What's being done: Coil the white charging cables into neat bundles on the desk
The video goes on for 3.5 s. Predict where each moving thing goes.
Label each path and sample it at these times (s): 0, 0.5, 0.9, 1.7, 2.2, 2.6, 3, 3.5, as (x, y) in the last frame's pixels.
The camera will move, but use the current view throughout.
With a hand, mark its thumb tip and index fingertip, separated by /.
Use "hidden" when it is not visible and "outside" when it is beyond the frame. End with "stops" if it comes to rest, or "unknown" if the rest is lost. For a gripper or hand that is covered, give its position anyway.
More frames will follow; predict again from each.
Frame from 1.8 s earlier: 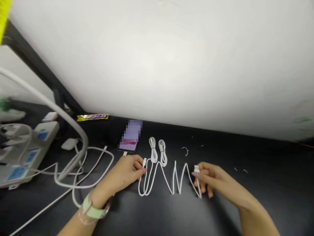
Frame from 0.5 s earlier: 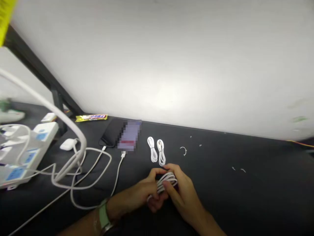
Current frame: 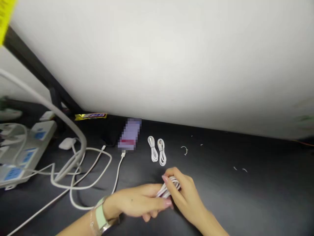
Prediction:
white charging cable: (167, 188) (167, 195) (166, 177) (168, 179) (169, 181) (167, 182) stops
white twist tie: (185, 149) (185, 149) (185, 149) (173, 162) (161, 173) (163, 172) (161, 177) hidden
left hand: (172, 203)/(168, 206) (169, 184)/(173, 212) (166, 176)/(163, 190) (168, 177)/(165, 193) (169, 178)/(163, 197) (169, 182)/(164, 195) (163, 175)/(162, 194) (165, 177)/(162, 195)
right hand: (165, 177)/(166, 184) (171, 178)/(171, 188) (183, 161)/(183, 159) (173, 167)/(175, 166) (167, 177)/(165, 174) (167, 178)/(166, 177) (166, 179)/(167, 184) (169, 180)/(167, 184)

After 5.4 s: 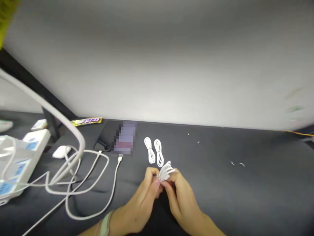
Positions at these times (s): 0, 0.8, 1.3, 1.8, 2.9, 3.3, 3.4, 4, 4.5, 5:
white charging cable: (163, 174) (163, 174) (161, 182) (160, 183) (161, 188) (161, 192) (160, 190) (161, 181) (162, 188) (166, 185)
left hand: (158, 178)/(164, 181) (158, 179)/(163, 165) (163, 177)/(169, 171) (161, 178)/(167, 173) (161, 187)/(165, 182) (161, 188)/(163, 185) (162, 188)/(162, 184) (166, 187)/(163, 180) (162, 188)/(171, 185) (159, 189)/(174, 185)
right hand: (167, 182)/(163, 186) (164, 185)/(158, 186) (166, 182)/(159, 184) (165, 182)/(162, 186) (166, 187)/(163, 192) (166, 188)/(163, 195) (165, 187)/(163, 193) (168, 182)/(165, 186) (169, 184)/(167, 188) (172, 178)/(169, 185)

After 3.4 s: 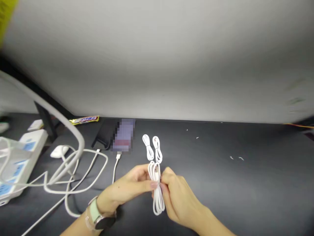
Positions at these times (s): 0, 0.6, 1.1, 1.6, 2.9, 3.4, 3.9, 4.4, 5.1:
white charging cable: (156, 187) (159, 177) (161, 184) (163, 182) (157, 188) (155, 185) (161, 174) (155, 162) (171, 148)
left hand: (159, 185)/(159, 181) (163, 183)/(160, 177) (160, 185)/(167, 181) (157, 186)/(170, 182) (160, 183)/(161, 189) (156, 182)/(161, 193) (162, 176)/(159, 164) (156, 169)/(149, 158) (157, 169)/(156, 166)
right hand: (162, 184)/(160, 190) (166, 178)/(163, 182) (167, 180)/(164, 184) (169, 174)/(166, 182) (163, 182)/(160, 186) (163, 177)/(161, 188) (168, 173)/(164, 181) (154, 179)/(157, 182) (174, 156)/(174, 151)

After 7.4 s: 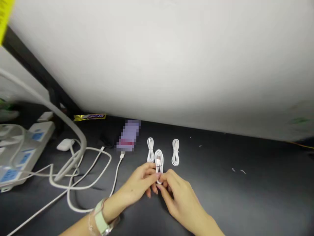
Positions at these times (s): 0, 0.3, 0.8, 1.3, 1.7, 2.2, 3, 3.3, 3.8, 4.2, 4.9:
white charging cable: (159, 167) (161, 167) (167, 178) (167, 178) (165, 172) (164, 174) (161, 174) (163, 175) (161, 175) (165, 182) (169, 183)
black twist tie: (159, 168) (161, 170) (167, 173) (177, 163) (184, 156) stops
left hand: (164, 173)/(163, 172) (165, 177)/(163, 172) (166, 186)/(171, 177) (171, 189)/(169, 181) (168, 181)/(169, 173) (165, 179)/(170, 172) (156, 177)/(165, 164) (157, 179)/(167, 165) (157, 177)/(165, 172) (142, 165)/(148, 163) (140, 163)/(137, 173)
right hand: (162, 185)/(159, 186) (165, 180)/(168, 175) (173, 175)/(171, 176) (199, 153)/(199, 156) (190, 158)/(187, 156) (171, 166)/(165, 173) (167, 181)/(162, 181) (167, 182)/(160, 179) (165, 181)/(162, 183) (179, 175)/(185, 180) (185, 177)/(192, 184)

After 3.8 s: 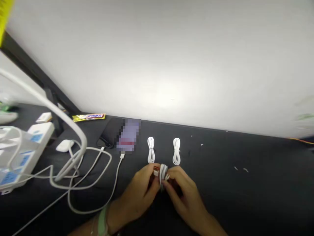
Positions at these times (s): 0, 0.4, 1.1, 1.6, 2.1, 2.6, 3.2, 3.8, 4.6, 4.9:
white charging cable: (162, 176) (166, 182) (171, 183) (157, 181) (162, 181) (167, 190) (168, 192) (170, 197) (169, 199) (171, 195)
left hand: (158, 178)/(167, 172) (143, 166)/(149, 163) (141, 164)/(137, 173) (153, 172)/(154, 178) (172, 193)/(175, 182) (176, 206)/(172, 207) (168, 180)/(170, 204) (169, 185)/(181, 223) (171, 187)/(174, 217) (174, 186)/(166, 207)
right hand: (166, 181)/(164, 184) (181, 175)/(187, 180) (187, 177)/(194, 184) (158, 181)/(155, 181) unknown

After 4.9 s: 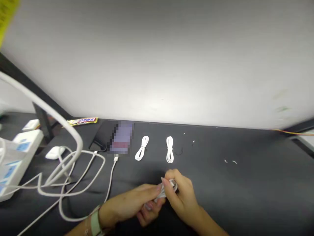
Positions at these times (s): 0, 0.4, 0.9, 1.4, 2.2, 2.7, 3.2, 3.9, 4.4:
white charging cable: (162, 193) (162, 193) (156, 176) (155, 176) (156, 174) (153, 171) (155, 171) (153, 173) (157, 181)
black twist tie: (179, 153) (179, 153) hidden hidden (156, 176) (152, 173) (152, 171) (153, 175) (154, 184)
left hand: (164, 183)/(158, 204) (160, 179)/(162, 209) (155, 171)/(153, 190) (154, 169)/(153, 186) (153, 174)/(155, 186) (150, 166)/(153, 180) (154, 169)/(154, 183) (150, 166)/(153, 184) (153, 171)/(147, 195)
right hand: (164, 180)/(166, 188) (166, 179)/(168, 188) (183, 155)/(184, 149) (185, 154)/(186, 157) (157, 176)/(169, 183) (152, 178)/(156, 182) (156, 178)/(158, 185) (154, 179)/(158, 179) (154, 188)/(149, 183)

